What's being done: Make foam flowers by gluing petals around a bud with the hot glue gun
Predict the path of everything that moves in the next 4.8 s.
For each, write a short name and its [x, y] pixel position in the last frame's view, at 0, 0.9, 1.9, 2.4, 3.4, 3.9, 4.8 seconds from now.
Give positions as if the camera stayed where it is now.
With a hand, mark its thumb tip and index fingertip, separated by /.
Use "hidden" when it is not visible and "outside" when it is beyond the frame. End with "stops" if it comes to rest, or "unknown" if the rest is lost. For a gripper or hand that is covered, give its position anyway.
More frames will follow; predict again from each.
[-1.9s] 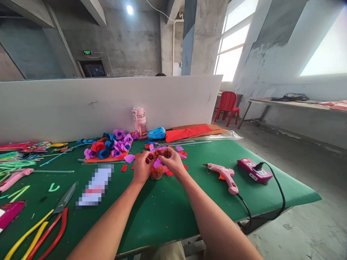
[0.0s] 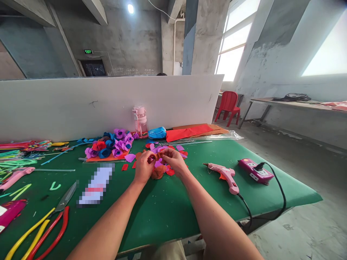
right hand: [160, 156]/[161, 155] [160, 155]/[160, 155] [159, 154]/[160, 156] [159, 155]/[159, 156] [159, 156]/[159, 158] [165, 148]/[165, 153] [161, 151]/[161, 155]

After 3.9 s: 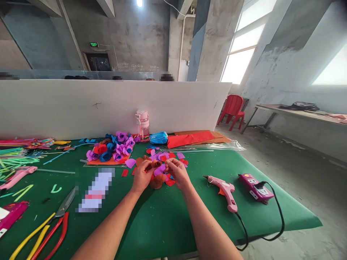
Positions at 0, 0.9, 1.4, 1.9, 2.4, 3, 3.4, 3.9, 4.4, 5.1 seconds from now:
right hand: [166, 160]/[166, 164] [162, 163]/[161, 166] [163, 163]/[162, 167] [162, 162]/[161, 166] [161, 165]/[161, 167] [162, 163]/[161, 167] [161, 164]/[162, 168] [163, 162]/[164, 166] [161, 163]/[163, 166] [163, 161]/[166, 172]

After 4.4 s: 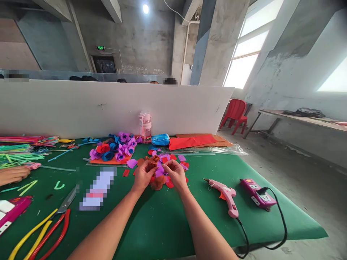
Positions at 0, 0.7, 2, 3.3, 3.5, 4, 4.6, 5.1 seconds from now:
brown foam flower bud: [152, 165] [152, 163] [155, 171] [157, 167] [157, 167] [152, 165] [159, 167] [153, 163]
left hand: [159, 166]/[156, 165] [159, 167]/[156, 167] [162, 172]/[159, 174] [162, 169]/[159, 168] [162, 169]/[160, 168] [161, 168]/[158, 165] [158, 169]/[158, 169] [157, 166]/[154, 166]

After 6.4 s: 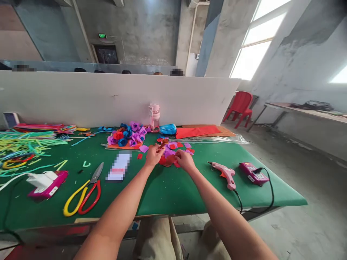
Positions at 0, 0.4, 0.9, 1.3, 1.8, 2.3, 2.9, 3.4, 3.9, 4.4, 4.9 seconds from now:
brown foam flower bud: [162, 145] [166, 149] [172, 154] hidden hidden hidden hidden hidden hidden hidden hidden
pink hot glue gun: [226, 171] [226, 171] [223, 168] [226, 171] [217, 166] [203, 170] [195, 170] [187, 171] [186, 170] [190, 170] [187, 170]
left hand: [166, 149]/[166, 149] [174, 155]/[171, 155] [177, 164]/[174, 164] [177, 167]/[175, 167] stops
right hand: [177, 158]/[175, 157] [173, 158]/[174, 156] [216, 161]/[218, 166] [226, 180]/[231, 183] [218, 171]/[209, 173] [201, 177]/[200, 179] [195, 176]/[196, 181] [188, 178]/[191, 182] stops

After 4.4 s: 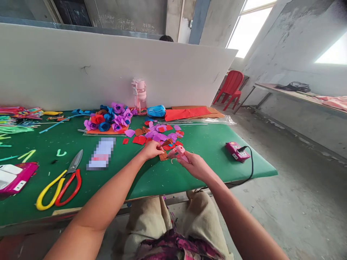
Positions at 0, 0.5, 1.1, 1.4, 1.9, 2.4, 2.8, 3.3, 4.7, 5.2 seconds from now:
brown foam flower bud: hidden hidden hidden hidden hidden [158, 133] [154, 128] [148, 122] [163, 128] [163, 128]
pink hot glue gun: [178, 152] [175, 153] [175, 153] [178, 152] [176, 153] [204, 142] [196, 141] [200, 144] stops
brown foam petal: [163, 157] [163, 157] [163, 157] [163, 156] [163, 157] [158, 144] [158, 144] [166, 121] [179, 122] [177, 122]
left hand: [164, 153]/[163, 154] [164, 153]/[163, 153] [165, 153]/[163, 153] [164, 153]/[163, 153] [164, 153]/[163, 154] [163, 143]/[160, 143] [159, 137]/[157, 137] [151, 129]/[153, 131] [163, 135]/[162, 137] [164, 135]/[162, 137]
right hand: [178, 159]/[180, 162] [176, 160]/[180, 164] [176, 160]/[181, 164] [179, 159]/[181, 163] [177, 160]/[181, 164] [200, 143]/[198, 149] [186, 136]/[189, 140] [166, 129]/[165, 132] stops

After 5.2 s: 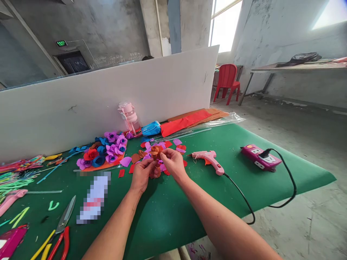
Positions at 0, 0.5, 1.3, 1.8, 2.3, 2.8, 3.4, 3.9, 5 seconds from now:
brown foam flower bud: [156, 152] [155, 152] [153, 153] [153, 153] [155, 152] [154, 152] [152, 153] [156, 149] [148, 158]
left hand: [158, 161]/[159, 163] [158, 161]/[157, 162] [155, 160]/[156, 161] [155, 161]/[155, 162] [156, 161]/[156, 162] [155, 161]/[155, 162] [154, 160]/[154, 162] [151, 158]/[153, 157] [146, 159]/[145, 157]
right hand: [161, 154]/[160, 157] [159, 154]/[159, 157] [157, 154]/[155, 157] [157, 154]/[156, 156] [157, 154]/[156, 157] [156, 154]/[155, 155] [152, 160]/[152, 159] [154, 157]/[155, 155] [149, 165]/[150, 162]

